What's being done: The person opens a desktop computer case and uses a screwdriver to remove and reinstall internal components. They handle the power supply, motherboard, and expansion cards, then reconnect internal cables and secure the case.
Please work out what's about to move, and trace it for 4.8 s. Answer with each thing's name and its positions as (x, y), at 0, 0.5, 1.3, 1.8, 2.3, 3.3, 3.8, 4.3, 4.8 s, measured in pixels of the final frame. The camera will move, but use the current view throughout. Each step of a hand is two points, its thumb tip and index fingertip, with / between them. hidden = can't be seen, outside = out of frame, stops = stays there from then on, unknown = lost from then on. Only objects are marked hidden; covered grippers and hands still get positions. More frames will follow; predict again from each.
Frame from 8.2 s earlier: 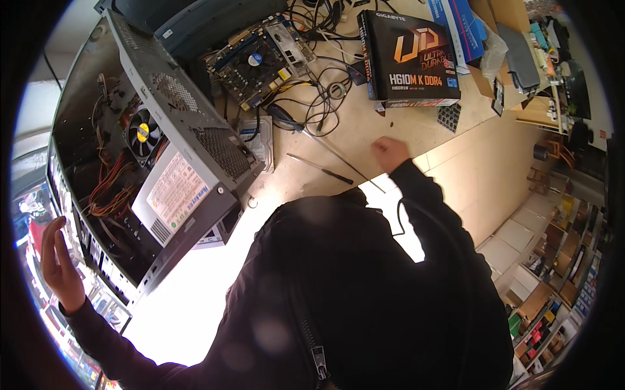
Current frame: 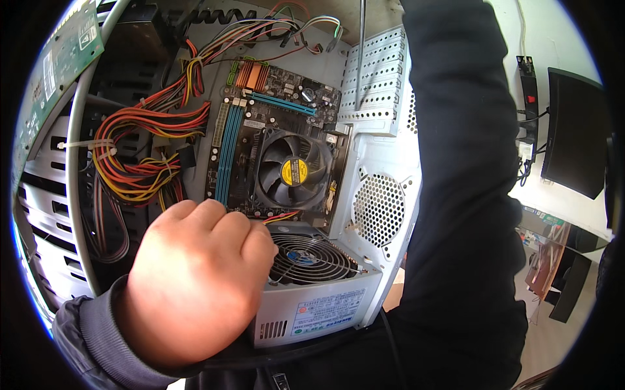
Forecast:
open desktop computer case: (229, 166) (237, 166) (239, 164) (237, 167) (216, 146) (216, 146) (242, 158) stops
long black-handled screwdriver: hidden hidden (504, 64) (526, 133) (528, 197) (454, 129) (453, 155) (438, 151) (424, 128)
perforated metal slot cover: (365, 116) (365, 116) (365, 116) (365, 116) (377, 122) (365, 123) (375, 117) stops
left hand: (248, 260)/(247, 243) (251, 259)/(255, 240) (252, 251)/(251, 236) (253, 253)/(251, 242) (367, 127)/(366, 82) (363, 145)/(360, 116) (377, 267)/(396, 191) (377, 267)/(401, 191) (382, 268)/(394, 190)

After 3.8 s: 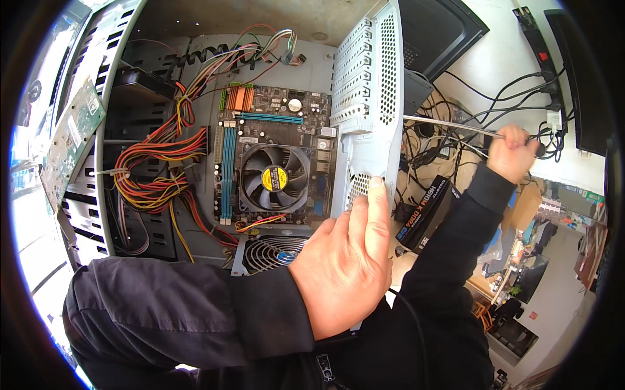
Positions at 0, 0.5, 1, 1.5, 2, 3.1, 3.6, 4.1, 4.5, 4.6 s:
long black-handled screwdriver: (478, 131) (462, 130) (443, 107) (445, 116) (438, 165) (462, 182) (480, 149) (438, 122) (484, 127) (491, 125)
left hand: (374, 260)/(370, 177) (375, 260)/(372, 177) (379, 262)/(369, 177) (380, 256)/(375, 179) (382, 247)/(377, 173) (379, 243)/(378, 167) (386, 241)/(382, 166) (390, 237)/(386, 170) (385, 243)/(381, 168) (385, 246)/(380, 166)
right hand: (540, 141)/(526, 141) (510, 133)/(497, 140) (478, 96)/(472, 105) (483, 108)/(476, 120) (475, 179)/(466, 187) (517, 219)/(502, 226) (527, 162)/(515, 169) (465, 119)/(464, 130) (535, 127)/(524, 142) (546, 130)/(534, 140)

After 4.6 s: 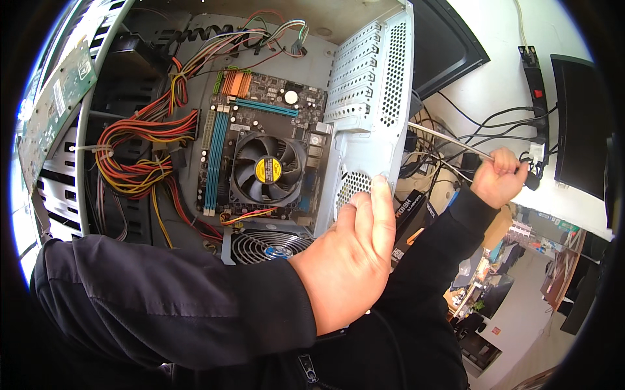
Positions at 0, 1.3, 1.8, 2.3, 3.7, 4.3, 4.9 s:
open desktop computer case: (227, 156) (225, 158) (240, 155) (240, 159) (238, 160) (238, 155) (237, 154)
long black-handled screwdriver: (474, 149) (426, 142) (518, 150) (541, 47) (417, 10) (489, 59) (511, 109)
left hand: (367, 254)/(375, 177) (366, 249)/(371, 179) (383, 246)/(390, 189) (386, 238)/(392, 179) (381, 246)/(393, 191) (376, 242)/(392, 190) (379, 241)/(394, 187)
right hand: (527, 161)/(513, 170) (460, 145)/(450, 156) unknown

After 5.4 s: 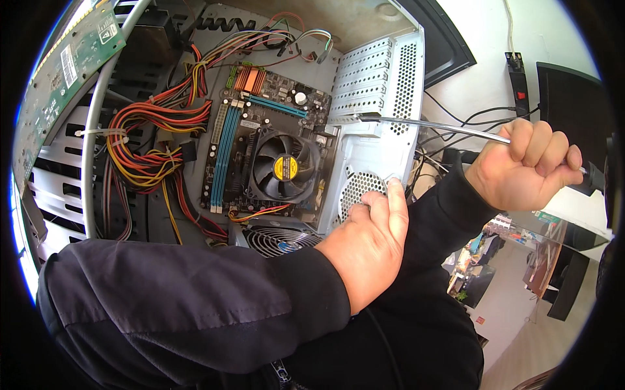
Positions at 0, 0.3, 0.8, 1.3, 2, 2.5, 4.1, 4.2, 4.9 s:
open desktop computer case: (236, 154) (238, 153) (233, 157) (217, 162) (288, 126) (363, 131) (252, 156) (248, 158) (225, 174)
long black-handled screwdriver: (493, 137) (493, 129) (448, 69) (480, 66) (451, 155) (437, 153) (407, 125) (407, 124) (413, 125)
left hand: (376, 234)/(391, 183) (376, 236)/(390, 180) (375, 239)/(383, 186) (377, 238)/(388, 176) (368, 254)/(383, 170) (357, 254)/(375, 159) (333, 124)/(332, 119) (332, 125)/(331, 120) (325, 118)/(325, 108)
right hand: (580, 179)/(572, 162) (585, 158)/(577, 142) unknown

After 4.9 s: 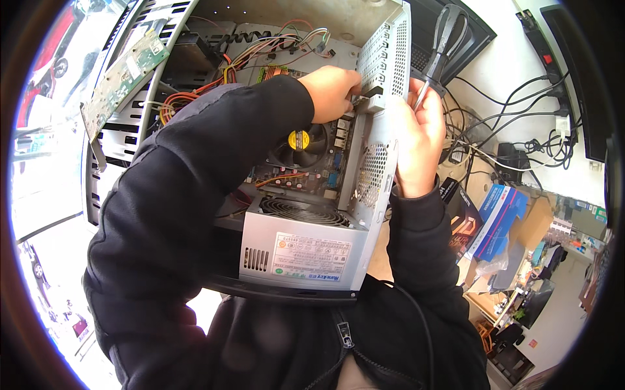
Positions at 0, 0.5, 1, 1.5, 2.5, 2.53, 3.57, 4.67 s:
open desktop computer case: (254, 146) (240, 129) (230, 111) (241, 101) (245, 139) (247, 138) (239, 134) (234, 101)
perforated metal slot cover: (361, 99) (376, 103) hidden hidden (359, 100) (360, 100) (367, 95) hidden
left hand: (351, 104)/(352, 96) (352, 111)/(342, 109) (361, 102)/(353, 99) (363, 97)/(358, 95) (347, 107)/(347, 103) (347, 106)/(347, 102) (357, 104)/(353, 96) (356, 72)/(355, 56)
right hand: (390, 94)/(401, 79) (399, 102)/(408, 82) (405, 95)/(405, 79) (404, 91)/(408, 76) (388, 95)/(396, 82) (388, 95)/(396, 81) (394, 96)/(403, 79) (404, 93)/(406, 75)

